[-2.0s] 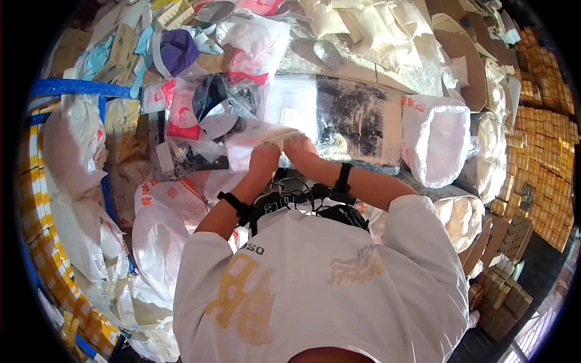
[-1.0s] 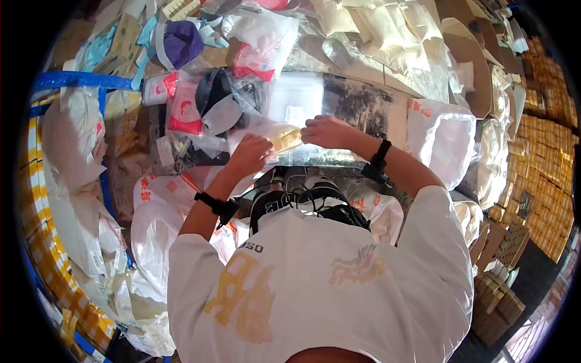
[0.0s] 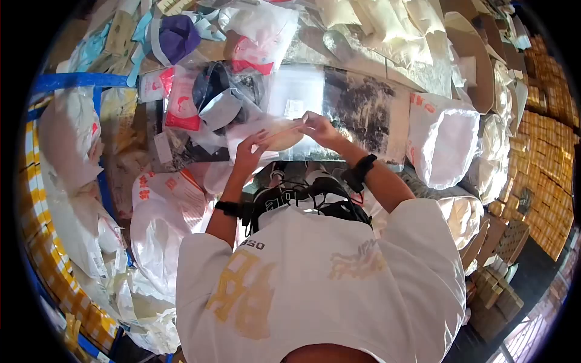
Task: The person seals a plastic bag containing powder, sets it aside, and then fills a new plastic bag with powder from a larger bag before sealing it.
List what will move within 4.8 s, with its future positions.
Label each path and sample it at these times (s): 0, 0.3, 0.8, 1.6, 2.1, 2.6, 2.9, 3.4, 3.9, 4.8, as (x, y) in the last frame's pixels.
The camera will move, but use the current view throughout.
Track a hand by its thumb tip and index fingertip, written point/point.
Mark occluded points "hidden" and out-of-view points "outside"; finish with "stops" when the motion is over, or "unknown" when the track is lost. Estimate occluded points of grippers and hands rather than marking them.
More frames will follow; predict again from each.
left hand: (268, 145)/(263, 145) (265, 138)/(256, 143) (259, 130)/(255, 122) (257, 126)/(264, 128) (265, 123)/(260, 114) (297, 118)/(290, 116) (294, 116)/(289, 113) (289, 113)/(288, 112) stops
right hand: (299, 130)/(302, 126) (299, 125)/(301, 120) (301, 116)/(298, 114) (301, 118)/(296, 122) (300, 112)/(295, 117) (301, 111)/(296, 117) (301, 111)/(297, 113) stops

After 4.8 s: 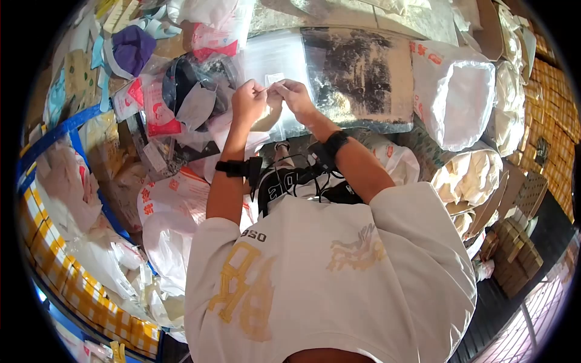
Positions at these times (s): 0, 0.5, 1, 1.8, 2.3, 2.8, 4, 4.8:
red-striped zip bag of powder: (268, 111) (268, 111) (264, 108) (262, 108) (256, 108) (251, 111) (259, 109) (255, 107)
left hand: (265, 90)/(261, 91) (262, 90)/(261, 89) (259, 89)/(258, 88) (259, 89)/(256, 88) (239, 105)/(235, 105) (227, 120)/(226, 119) (258, 88)/(254, 82) (242, 100)/(240, 100)

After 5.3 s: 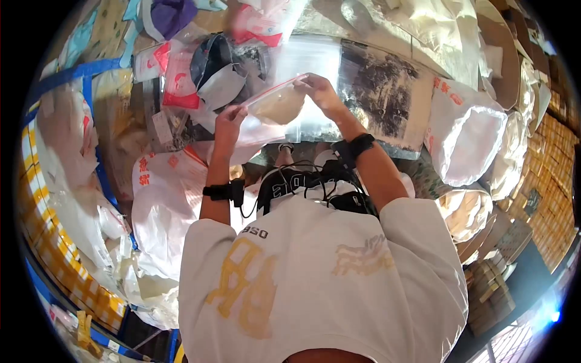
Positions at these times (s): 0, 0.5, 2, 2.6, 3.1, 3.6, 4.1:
red-striped zip bag of powder: (277, 103) (276, 106) (274, 112) (280, 111) (286, 114) (285, 108) (275, 113)
left hand: (245, 109)/(246, 110) (248, 105)/(248, 103) (255, 100)/(256, 100) (265, 98)/(270, 98) (263, 102)/(264, 97) (259, 104)/(259, 98) (255, 100)/(263, 98)
right hand: (297, 83)/(294, 84) (295, 83)/(291, 83) (262, 103)/(269, 97) (284, 94)/(287, 91) (277, 106)/(280, 96) (293, 91)/(298, 89) (273, 97)/(275, 94)

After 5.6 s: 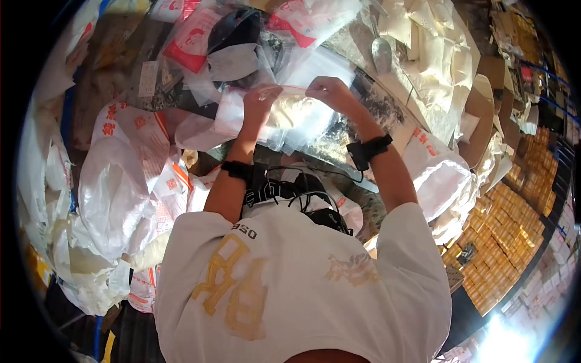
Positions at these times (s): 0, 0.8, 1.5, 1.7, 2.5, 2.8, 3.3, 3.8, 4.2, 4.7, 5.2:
red-striped zip bag of powder: (290, 109) (286, 110) (288, 108) (288, 107) (284, 103) (286, 100) (296, 109) (320, 161) (369, 229) (389, 258) (418, 240)
left hand: (279, 91)/(279, 87) (275, 90)/(278, 87) (266, 84)/(276, 89) (263, 83)/(273, 88) (276, 88)/(277, 88) (271, 80)/(275, 82) (287, 97)/(285, 85) (342, 152)/(341, 141) (356, 228)/(364, 217) (383, 265)/(386, 257) (408, 230)/(404, 223)
right hand: (308, 95)/(310, 92) (282, 93)/(288, 89) (298, 93)/(304, 91) (311, 94)/(319, 91) (289, 89)/(285, 88) (299, 80)/(292, 84) (298, 114)/(296, 93) (343, 154)/(324, 147) (371, 247)/(373, 228) (385, 261)/(384, 250) (418, 247)/(417, 238)

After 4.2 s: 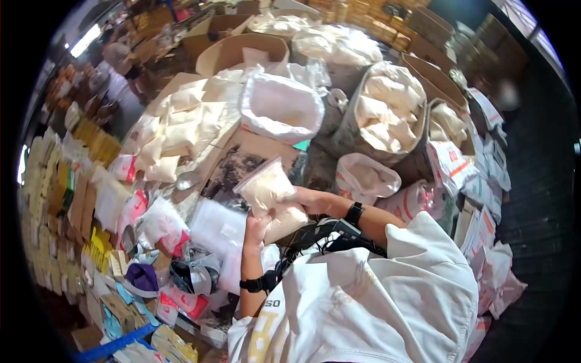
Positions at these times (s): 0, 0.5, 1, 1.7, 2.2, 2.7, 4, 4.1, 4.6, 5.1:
red-striped zip bag of powder: (272, 200) (349, 140) (350, 94) hidden hidden hidden hidden hidden hidden hidden
cream pouch of powder: hidden hidden hidden hidden hidden (150, 143) (150, 143) (150, 143) (147, 148) (168, 189)
left hand: (274, 211)/(270, 201) (347, 151)/(341, 148) (309, 131)/(305, 135) (281, 173)/(281, 175) (253, 212)/(256, 211) (257, 282)/(257, 283) (250, 272)/(254, 272) (248, 270)/(252, 272) (242, 275)/(246, 276) (189, 230)/(196, 223)
right hand: (280, 200)/(269, 197) (356, 142)/(345, 145) (359, 90)/(351, 94) (320, 56)/(315, 58) (326, 107)/(322, 109) (238, 195)/(232, 194) (156, 133)/(154, 121) (157, 135)/(152, 123) (146, 132)/(141, 128) (159, 179)/(158, 183)

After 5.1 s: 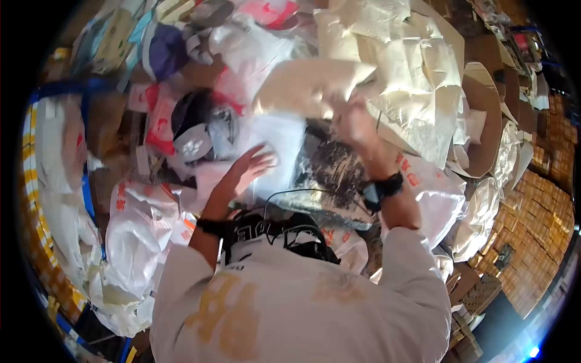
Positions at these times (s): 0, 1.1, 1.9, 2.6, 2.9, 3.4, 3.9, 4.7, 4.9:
cream pouch of powder: (309, 87) (265, 151) stops
pinkish pack of empty zip bags: (218, 181) (226, 180) (223, 183) (209, 175) (211, 174) (200, 195) stops
single empty clear zip bag: hidden hidden hidden (243, 185) (241, 189) (237, 212) (256, 220) (247, 224) (246, 226)
left hand: (251, 155)/(265, 148) (211, 179)/(198, 173) (204, 188)/(205, 186) (193, 188)/(195, 187) (197, 191)/(184, 192) (213, 184)/(230, 175) (250, 198)/(254, 192) (247, 213)/(250, 204) (243, 218)/(244, 207)
right hand: (325, 94)/(316, 93) (264, 188)/(265, 189) (247, 188)/(246, 184) (268, 174)/(264, 171) (268, 180)/(264, 174) (244, 209)/(237, 203) (269, 213)/(264, 207) (253, 207)/(252, 206) (247, 210)/(248, 208)

